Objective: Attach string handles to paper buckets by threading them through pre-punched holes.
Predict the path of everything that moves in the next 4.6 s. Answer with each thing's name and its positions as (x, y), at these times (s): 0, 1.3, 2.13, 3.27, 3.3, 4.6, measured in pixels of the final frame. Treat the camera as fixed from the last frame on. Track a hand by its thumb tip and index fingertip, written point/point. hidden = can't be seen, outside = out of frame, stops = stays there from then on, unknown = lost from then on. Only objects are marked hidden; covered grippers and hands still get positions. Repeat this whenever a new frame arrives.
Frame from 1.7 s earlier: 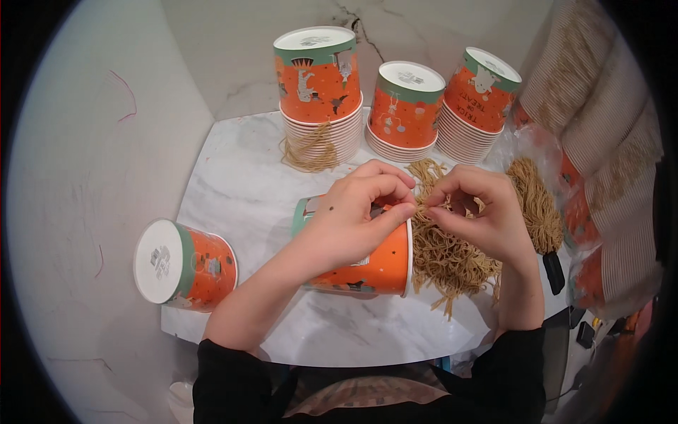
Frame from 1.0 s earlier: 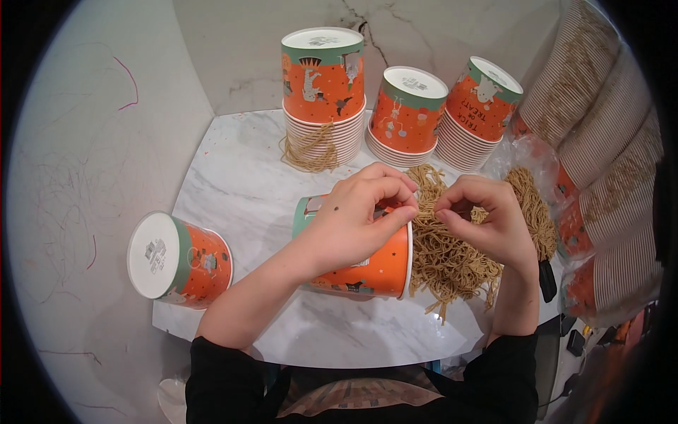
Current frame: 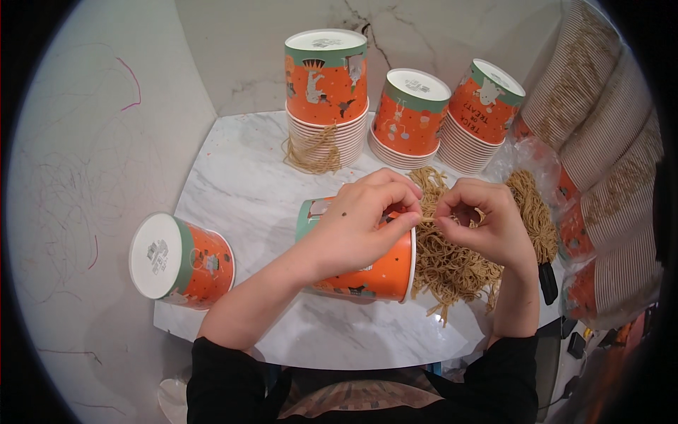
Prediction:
orange and green paper bucket: (358, 254) (359, 256) (355, 255) (362, 261) (362, 261) (379, 255)
tan string handle: (428, 219) (431, 209) (425, 209) (431, 206) (431, 206) (443, 204)
left hand: (413, 220)/(409, 218) (409, 218)/(402, 213) (406, 214)/(401, 210) (425, 220)/(419, 208) (425, 218)/(419, 207) (396, 220)/(389, 222)
right hand: (441, 222)/(446, 217) (448, 209)/(454, 202) (441, 214)/(438, 206) (437, 210)/(439, 174) (436, 210)/(439, 174) (494, 185)/(517, 188)

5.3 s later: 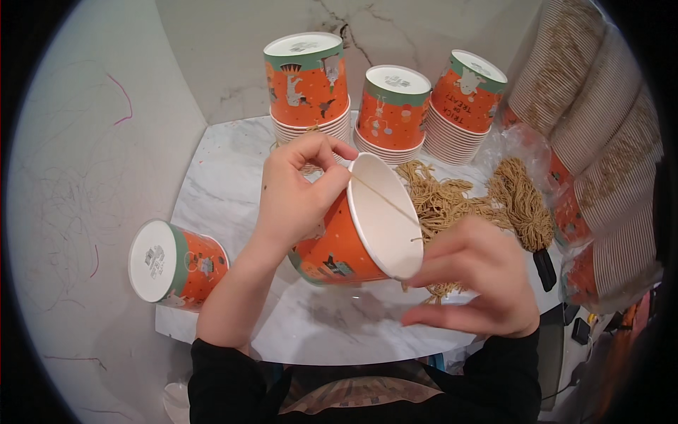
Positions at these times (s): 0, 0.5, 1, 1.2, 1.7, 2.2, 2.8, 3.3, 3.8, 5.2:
orange and green paper bucket: (350, 225) (358, 228) (443, 263) (437, 247) (341, 92) (407, 100) (287, 10) (304, 65) (311, 71) (313, 76)
tan string handle: (388, 201) (387, 197) hidden hidden hidden hidden (295, 76) (312, 115) (315, 132) hidden
left hand: (339, 174)/(334, 180) (353, 175)/(343, 172) (418, 207)/(437, 202) (399, 185)/(419, 188) (310, 136)/(314, 110) (412, 196)/(415, 164) (243, 85)/(255, 80) (258, 102)/(267, 99) (255, 107)/(265, 109) (335, 130)/(258, 84)
right hand: (415, 308)/(418, 273) (416, 251)/(414, 225) (463, 163)/(457, 181) (459, 151)/(446, 156) (424, 200)/(420, 129) (431, 167)/(436, 125) (285, 28)/outside (300, 83)/(336, 53) (302, 95)/(355, 60) (406, 115)/(413, 93)

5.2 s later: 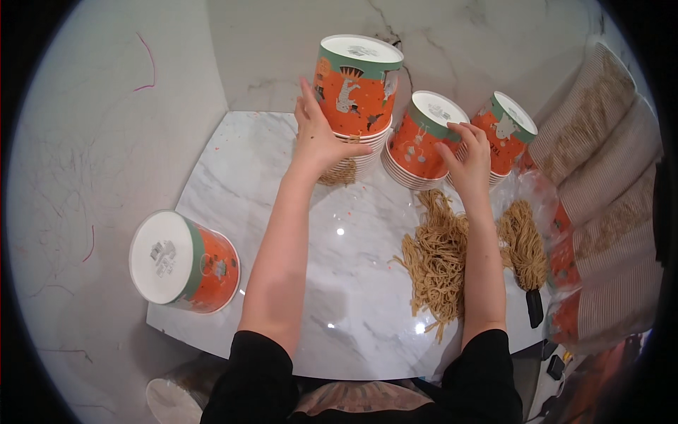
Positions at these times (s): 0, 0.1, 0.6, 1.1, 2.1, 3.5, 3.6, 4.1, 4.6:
orange and green paper bucket: (427, 135) (432, 135) (453, 144) (545, 129) (390, 237) (374, 230) (370, 234) (378, 242) (379, 227)
tan string handle: hidden hidden hidden hidden hidden (364, 285) (371, 269) (398, 288) (385, 294)
short stack of orange paper buckets: (416, 164) (416, 164) (426, 177) (427, 183) stops
left hand: (370, 146)/(299, 80) (364, 148)/(297, 82) (360, 150)/(307, 93) (398, 103)/(340, 73) (370, 282)/(364, 257) (349, 286)/(345, 280) (337, 275)/(335, 271) (369, 303)/(366, 297) (367, 302)/(364, 298)
right hand: (440, 146)/(451, 126) (439, 144)/(452, 128) (457, 135)/(472, 130) (524, 137)/(542, 135) (447, 229)/(449, 224) (374, 294)/(376, 276) (407, 264)/(406, 259) (517, 199)/(530, 196) (376, 308)/(380, 283)

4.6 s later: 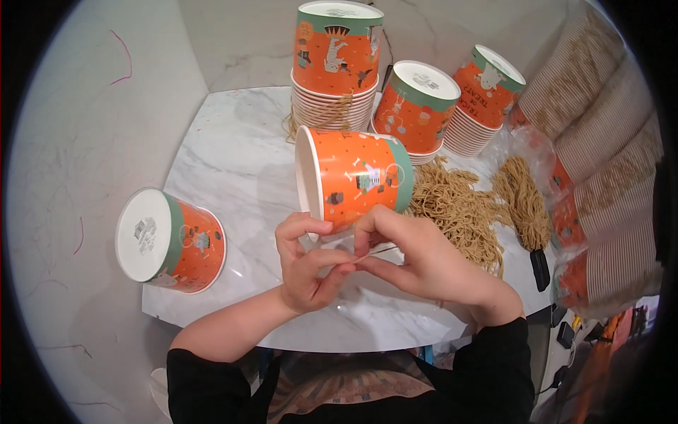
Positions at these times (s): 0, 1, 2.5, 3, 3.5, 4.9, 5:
orange and green paper bucket: (355, 178) (347, 159) (322, 176) (322, 177) (321, 181) (324, 205) (334, 201)
tan string handle: (371, 253) (358, 248) (370, 216) (377, 217) (376, 222) (365, 228) (375, 240)
left hand: (353, 264)/(349, 259) (344, 248)/(338, 256) (348, 242)/(335, 202) (351, 244)/(339, 207) (340, 238)/(338, 210) (339, 260)/(334, 248) (343, 263)/(339, 254)
right hand: (361, 269)/(362, 240) (362, 259)/(362, 247) (365, 218)/(369, 208) (365, 220)/(367, 209) (362, 225)/(364, 211) (368, 245)/(359, 232) (372, 256)/(355, 243)

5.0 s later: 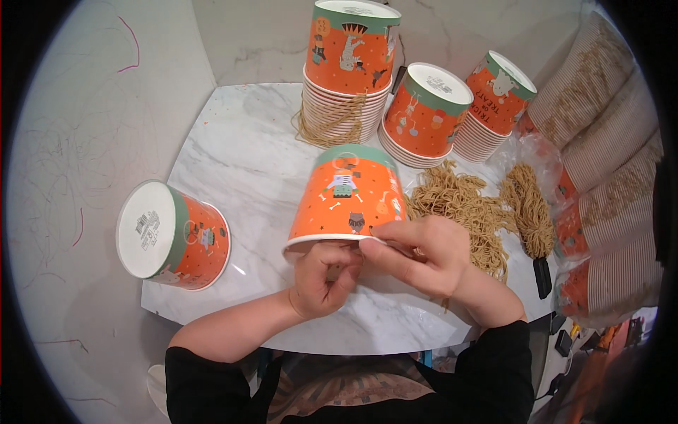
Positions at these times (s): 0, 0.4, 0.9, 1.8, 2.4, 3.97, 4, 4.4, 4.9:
orange and green paper bucket: (346, 201) (359, 197) (403, 340) (388, 328) (387, 313) (394, 311) (394, 311) (391, 309) (390, 315)
tan string handle: (387, 243) (368, 238) (420, 286) (380, 251) (351, 222) (360, 215) (359, 215) (349, 216) (352, 213)
left hand: (353, 264)/(349, 256) (367, 270)/(367, 255) (366, 248)/(372, 183) (372, 225)/(394, 240) (354, 229)/(361, 228) (356, 220)/(361, 211) (356, 220)/(361, 211) (346, 217)/(351, 214) (347, 212)/(346, 199)
right hand: (383, 259)/(368, 245) (387, 261)/(371, 246) (412, 284)/(408, 279) (385, 240)/(384, 233) (395, 233)/(396, 221) (383, 235)/(386, 212) (382, 234)/(386, 211) (388, 234)/(387, 219) (389, 239)/(382, 229)

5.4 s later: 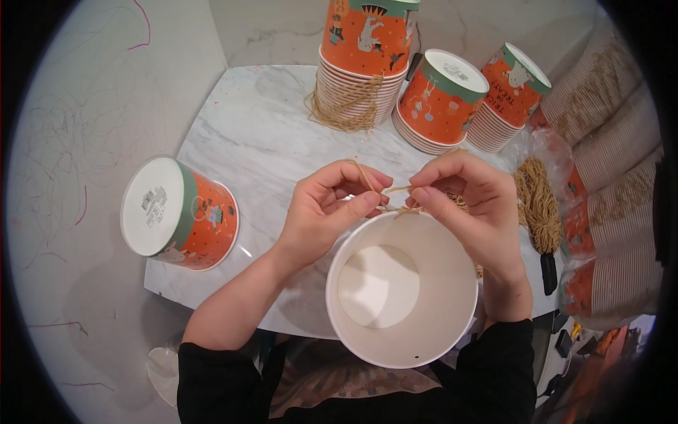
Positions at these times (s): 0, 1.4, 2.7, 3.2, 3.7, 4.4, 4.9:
orange and green paper bucket: (400, 288) (399, 288) (399, 288) (398, 288) (398, 289) (391, 298) (384, 300)
tan string handle: (374, 192) (373, 193) (373, 197) (374, 191) (363, 187) (345, 190) (339, 186)
left hand: (375, 200)/(377, 190) (364, 199)/(373, 188) (365, 199)/(364, 191) (372, 204)/(376, 189) (356, 188)/(355, 145) (359, 191)/(381, 190) (357, 190)/(378, 187)
right hand: (419, 195)/(415, 186) (394, 190)/(391, 182) (393, 183)/(391, 174) (391, 191)/(389, 181) (390, 205)/(389, 194) (379, 229)/(367, 212) (380, 231)/(378, 215)

